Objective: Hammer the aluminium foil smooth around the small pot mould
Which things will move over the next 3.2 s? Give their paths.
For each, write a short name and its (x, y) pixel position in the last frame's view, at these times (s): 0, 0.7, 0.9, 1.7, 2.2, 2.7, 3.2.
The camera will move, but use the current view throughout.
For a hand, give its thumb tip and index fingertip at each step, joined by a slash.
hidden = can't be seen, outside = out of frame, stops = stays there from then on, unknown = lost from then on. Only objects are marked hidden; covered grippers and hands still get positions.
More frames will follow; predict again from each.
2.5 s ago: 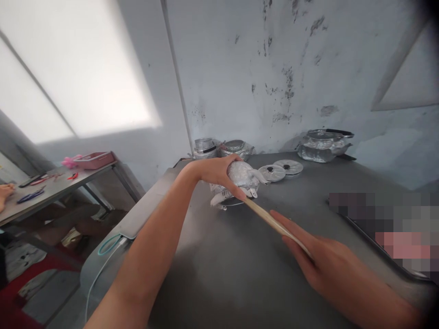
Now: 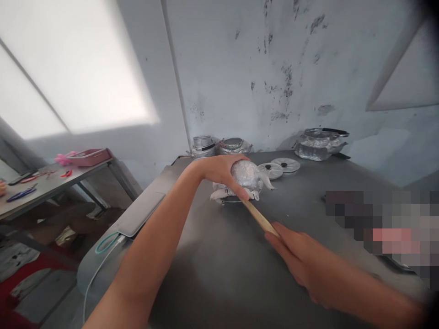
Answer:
right hand: (265, 241)/(272, 249) (270, 232)/(276, 251) (269, 242)/(274, 254) (269, 237)/(273, 250) (267, 239)/(273, 250) (269, 236)/(275, 250) (266, 234)/(272, 251)

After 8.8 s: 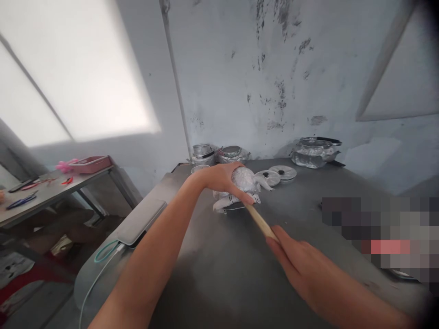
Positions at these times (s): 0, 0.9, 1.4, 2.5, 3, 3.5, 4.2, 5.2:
wooden-handled hammer: (268, 232) (267, 232) (264, 234) (264, 236) (268, 247) (258, 240) (263, 245) (260, 247)
right hand: (274, 249)/(268, 251) (272, 244)/(269, 255) (271, 246)/(269, 253) (268, 245)/(270, 258) (260, 254)/(260, 253) (239, 235)/(243, 244) (247, 244)/(248, 249) (251, 249)/(250, 256)

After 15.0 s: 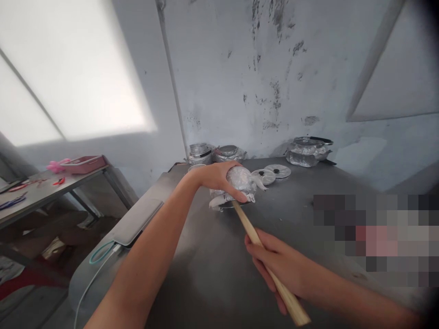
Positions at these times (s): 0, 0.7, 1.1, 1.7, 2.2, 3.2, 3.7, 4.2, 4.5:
wooden-handled hammer: (258, 243) (257, 242) (257, 243) (257, 241) (260, 243) (260, 225) (258, 224) (260, 224) (262, 223)
right hand: (246, 243)/(246, 252) (246, 243)/(245, 250) (247, 244)/(246, 251) (248, 243)/(245, 247) (249, 244)/(244, 249) (261, 234)/(253, 228) (254, 229)/(256, 237) (255, 227)/(249, 212) (259, 229)/(252, 210)

